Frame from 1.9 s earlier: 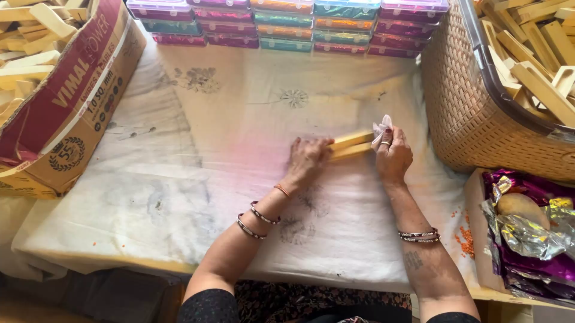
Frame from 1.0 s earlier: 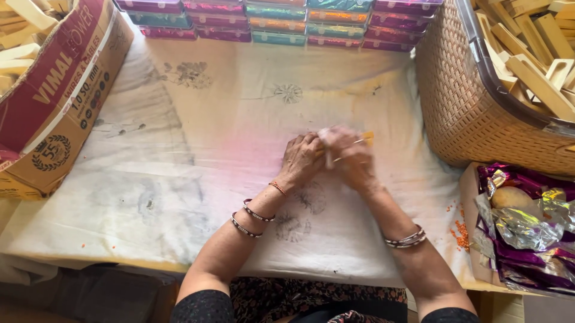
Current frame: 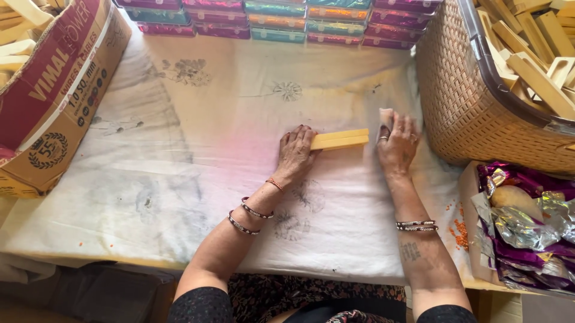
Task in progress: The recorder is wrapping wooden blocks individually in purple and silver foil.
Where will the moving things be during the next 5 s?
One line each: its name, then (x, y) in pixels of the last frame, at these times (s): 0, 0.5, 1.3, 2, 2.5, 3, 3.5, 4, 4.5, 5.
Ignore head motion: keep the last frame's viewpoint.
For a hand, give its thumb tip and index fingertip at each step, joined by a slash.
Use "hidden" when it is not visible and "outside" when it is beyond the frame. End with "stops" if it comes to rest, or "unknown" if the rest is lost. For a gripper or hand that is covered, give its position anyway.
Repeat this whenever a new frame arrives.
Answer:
pale pink cloth: (387, 121) (404, 135) stops
left hand: (322, 150)/(315, 134) (320, 148)/(321, 125) (310, 129)/(313, 127) (314, 148)/(319, 123) (323, 146)/(319, 122) (319, 149)/(320, 129) (324, 139)/(322, 123) (328, 145)/(329, 129) (321, 143)/(320, 127) (318, 141)/(320, 132)
right hand: (382, 123)/(392, 116) (349, 136)/(350, 134) (336, 145)/(345, 136) (336, 146)/(344, 125) (352, 133)/(348, 120) (335, 150)/(336, 131) (348, 136)/(358, 118) (340, 141)/(351, 121) (360, 129)/(362, 122) (358, 132)/(359, 127)

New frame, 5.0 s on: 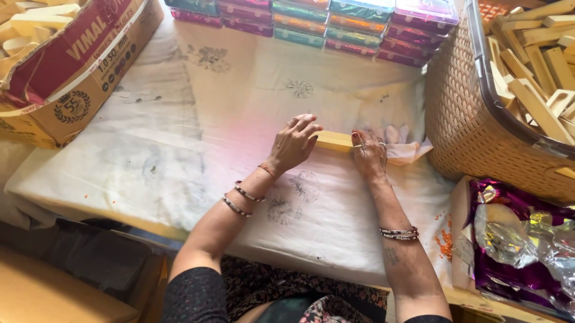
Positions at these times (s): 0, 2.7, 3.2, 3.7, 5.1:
right hand: (354, 132)/(356, 129) (349, 137)/(352, 135) (351, 138)/(354, 135) (355, 135)/(357, 132) (374, 144)/(373, 141)

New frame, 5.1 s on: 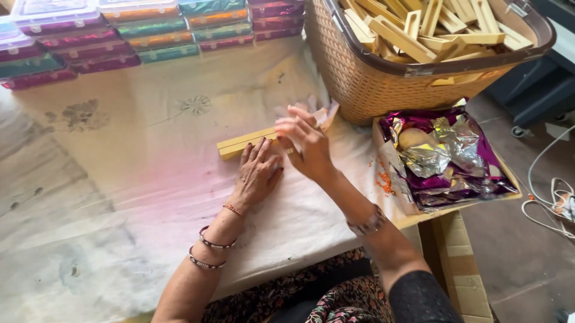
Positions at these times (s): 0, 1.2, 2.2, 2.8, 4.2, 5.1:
pair of long wooden blocks: (251, 144) (250, 139) (250, 139) (250, 139) (250, 139) (297, 117)
purple and silver foil sheet: (429, 160) (434, 156) (427, 144) (397, 139) (219, 131) (195, 190)
smooth tan oval stone: (416, 140) hidden (437, 128) (427, 131) (398, 157) (398, 157)
left hand: (279, 170)/(278, 157) (422, 158)/(429, 141) (422, 139)/(431, 130) (374, 133)/(378, 123) (178, 139)/(176, 138) (178, 142)/(171, 138)
right hand: (280, 133)/(278, 130) (443, 119)/(426, 121) (426, 135)/(426, 120) (422, 127)/(434, 119) (291, 142)/(287, 130) (288, 120)/(295, 103)

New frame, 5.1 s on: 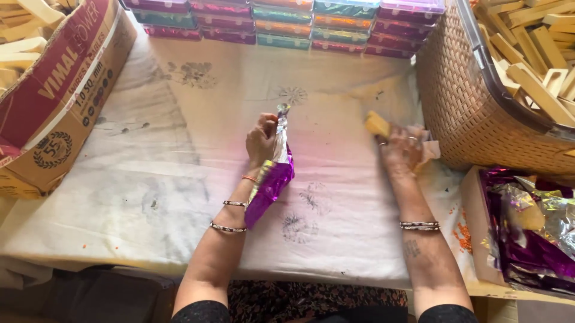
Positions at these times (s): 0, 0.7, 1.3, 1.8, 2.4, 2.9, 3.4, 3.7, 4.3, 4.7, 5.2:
purple and silver foil sheet: (274, 170) (297, 181) (317, 161) (314, 153) (315, 155) (315, 160) (318, 144) (313, 138) (314, 135) stops
left hand: (278, 123)/(274, 117) (308, 140)/(311, 134) (92, 246)/(60, 246) (204, 242)/(192, 239) (243, 300)/(239, 295) (294, 228)/(301, 210) (304, 142)/(295, 136) (291, 129)/(288, 123) (324, 162)/(317, 133) (311, 148)/(311, 129) (315, 144)/(319, 133)
right hand: (377, 136)/(391, 123) (307, 184)/(301, 176) (321, 169)/(318, 152) (323, 164)/(317, 151) (329, 158)/(327, 149) (331, 163)/(320, 151) (337, 156)/(330, 147) (328, 156)/(325, 153) (339, 143)/(336, 131) (310, 170)/(319, 142) (314, 170)/(320, 142)

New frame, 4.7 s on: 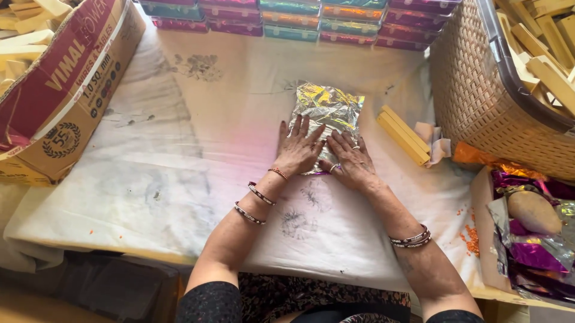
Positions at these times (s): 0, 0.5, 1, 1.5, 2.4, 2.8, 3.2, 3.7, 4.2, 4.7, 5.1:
pair of long wooden blocks: (404, 135) (404, 135) (404, 131) (416, 113) (330, 148) (330, 153) (332, 152) (333, 153) (335, 148) hidden hidden
purple and silver foil sheet: (326, 126) (326, 125) (329, 126) (329, 126) (329, 126) (329, 126) (329, 126) (329, 128) (333, 121) (335, 116) (334, 124)
left hand: (323, 142)/(323, 123) (327, 138)/(331, 127) (333, 155)/(332, 132) (333, 156)/(333, 132) (293, 111)/(307, 106) (317, 119)/(326, 119) (325, 125)/(326, 121) (317, 175)/(318, 150) (316, 152)/(323, 143) (316, 135)/(316, 134) (317, 135)/(315, 128)
right hand: (321, 164)/(331, 136) (325, 165)/(331, 136) (393, 135)/(408, 115) (404, 117)/(422, 108) (338, 158)/(328, 136) (347, 137)/(341, 131) (350, 135)/(337, 138) (355, 135)/(340, 141) (347, 161)/(340, 141) (348, 143)/(346, 138) (352, 140)/(352, 136)

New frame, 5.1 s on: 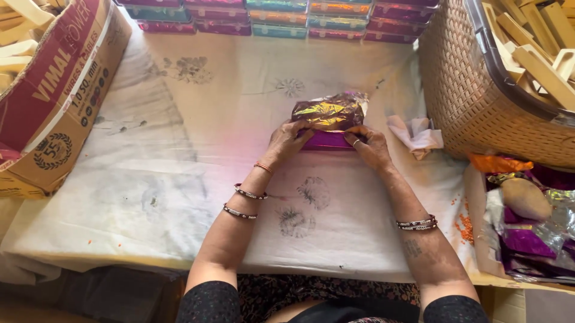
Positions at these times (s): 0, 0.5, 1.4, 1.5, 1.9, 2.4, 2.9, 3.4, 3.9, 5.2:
purple and silver foil sheet: (329, 121) (332, 116) (331, 128) (331, 127) (329, 130) (330, 132) (328, 132) (327, 128) (327, 132) (327, 142)
left hand: (312, 132)/(310, 126) (315, 132)/(318, 134) (314, 142)/(318, 126) (312, 139)/(310, 124) (310, 133)/(308, 128) (310, 144)/(315, 128) (307, 134)/(307, 124) (309, 130)/(307, 127) (305, 135)/(306, 127) (307, 131)/(306, 131)
right hand: (347, 136)/(347, 132) (355, 131)/(357, 124) (344, 140)/(343, 129) (345, 140)/(343, 129) (347, 135)/(347, 129) (345, 137)/(347, 129) (346, 140)/(344, 128) (350, 133)/(348, 126) (346, 141)/(345, 128) (350, 135)/(352, 135)

